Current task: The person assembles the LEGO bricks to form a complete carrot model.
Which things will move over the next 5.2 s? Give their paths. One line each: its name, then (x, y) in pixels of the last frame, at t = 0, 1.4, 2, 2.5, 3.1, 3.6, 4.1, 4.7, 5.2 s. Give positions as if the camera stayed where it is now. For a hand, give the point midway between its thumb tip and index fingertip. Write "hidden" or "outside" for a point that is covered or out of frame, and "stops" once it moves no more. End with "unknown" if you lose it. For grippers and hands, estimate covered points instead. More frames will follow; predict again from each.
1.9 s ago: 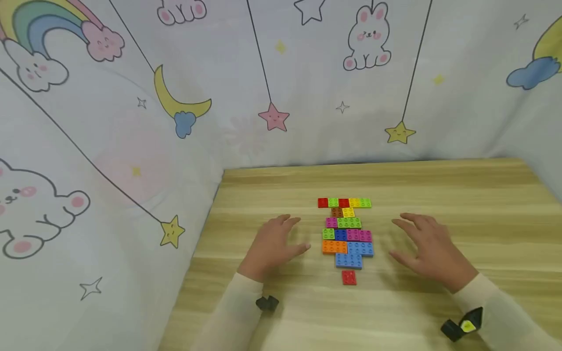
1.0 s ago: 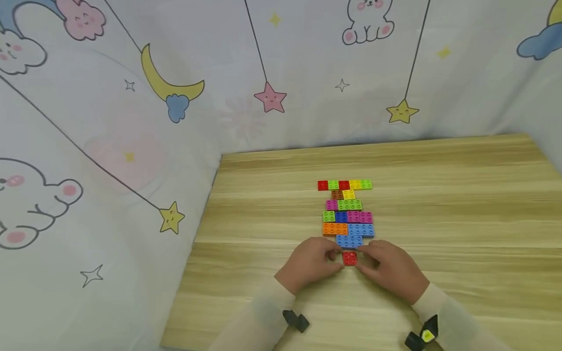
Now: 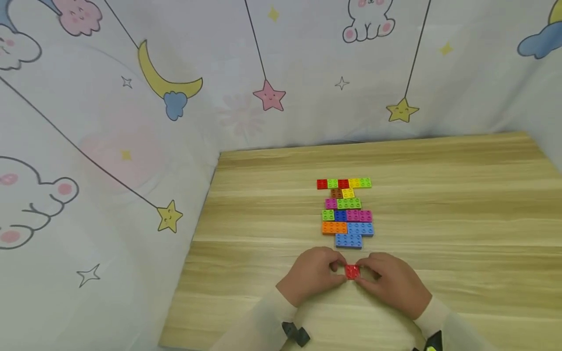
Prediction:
long light blue brick: (349, 241) (347, 243) (353, 262) stops
left hand: (340, 270) (333, 245) (338, 263) (338, 267) (338, 269) (339, 269) (338, 259) (314, 221) (312, 223)
right hand: (349, 271) (349, 246) (355, 263) (355, 266) (353, 270) (353, 269) (356, 257) (361, 232) (361, 233)

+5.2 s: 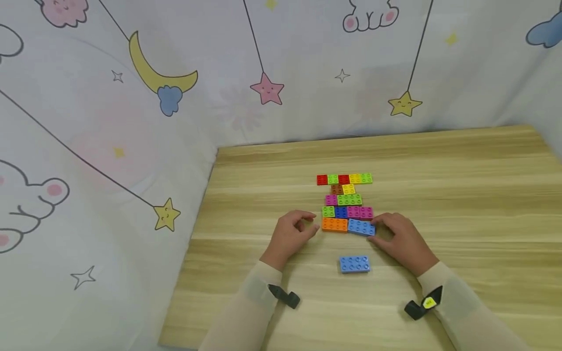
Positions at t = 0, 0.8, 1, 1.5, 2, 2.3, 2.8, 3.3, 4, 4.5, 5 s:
long light blue brick: (362, 227) (372, 245) (374, 256) (372, 259) (370, 258) (370, 257) (370, 258) (371, 257) (370, 258) (371, 255) (377, 257)
left hand: (312, 220) (313, 223) (319, 230) (346, 258) (348, 261) (348, 262) (348, 261) (349, 261) (349, 261) (346, 253) (323, 224)
right hand: (363, 230) (372, 248) (375, 260) (372, 262) (366, 264) (360, 264) stops

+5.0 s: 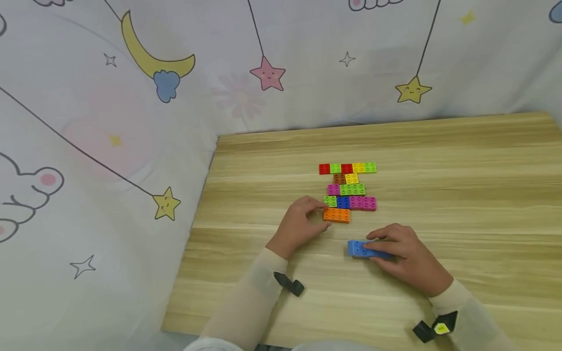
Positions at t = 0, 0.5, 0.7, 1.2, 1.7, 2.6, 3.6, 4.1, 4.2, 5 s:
long orange brick: (336, 214) (336, 216) (337, 215) (334, 216) (346, 235) (348, 239) (348, 242) stops
left hand: (324, 215) (325, 216) (326, 216) (323, 217) (333, 234) (336, 240) (340, 246) stops
right hand: (361, 254) (360, 253) (360, 251) (363, 248) (363, 247) (360, 245) stops

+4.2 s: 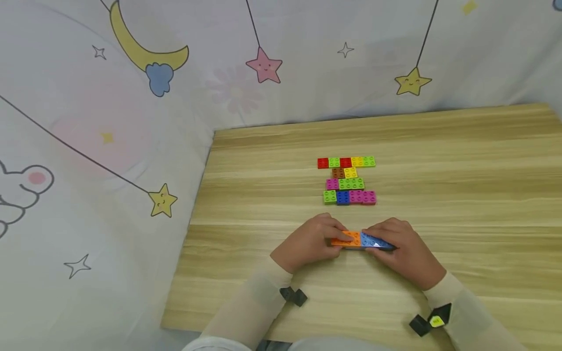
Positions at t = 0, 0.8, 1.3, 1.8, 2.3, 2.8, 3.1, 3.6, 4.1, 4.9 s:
long light blue brick: (378, 241) (376, 242) (372, 237) (366, 229) stops
long orange brick: (346, 239) (344, 240) (342, 237) (336, 230) stops
small magenta square brick: (369, 197) (369, 197) (369, 197) (369, 197) (371, 197) (378, 219) (376, 224) stops
left hand: (339, 244) (340, 244) (339, 239) (335, 231) stops
right hand: (358, 241) (359, 238) (373, 200) (361, 198) (363, 198) (372, 222) (369, 228) (366, 231) (362, 221) (363, 221)

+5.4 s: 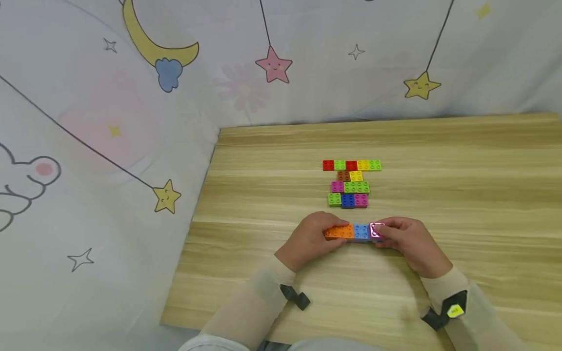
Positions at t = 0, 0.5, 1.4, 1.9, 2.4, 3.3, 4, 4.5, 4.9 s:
small magenta square brick: (361, 200) (361, 200) (361, 200) (362, 201) (367, 199) (361, 225) stops
right hand: (366, 227) (368, 224) (359, 201) (356, 202) (362, 201) (356, 228) stops

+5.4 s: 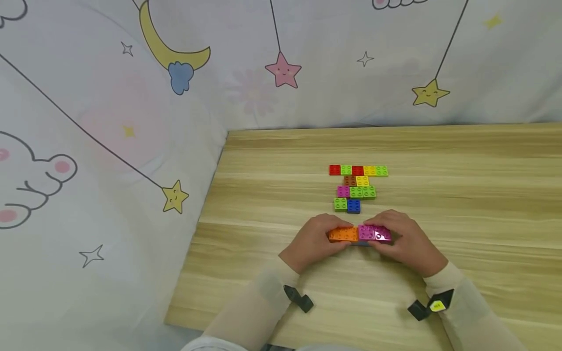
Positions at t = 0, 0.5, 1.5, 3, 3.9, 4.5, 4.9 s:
small lime green square brick: (340, 204) (340, 204) (341, 204) (336, 230) stops
left hand: (346, 236) (332, 211) (334, 204) (331, 233) stops

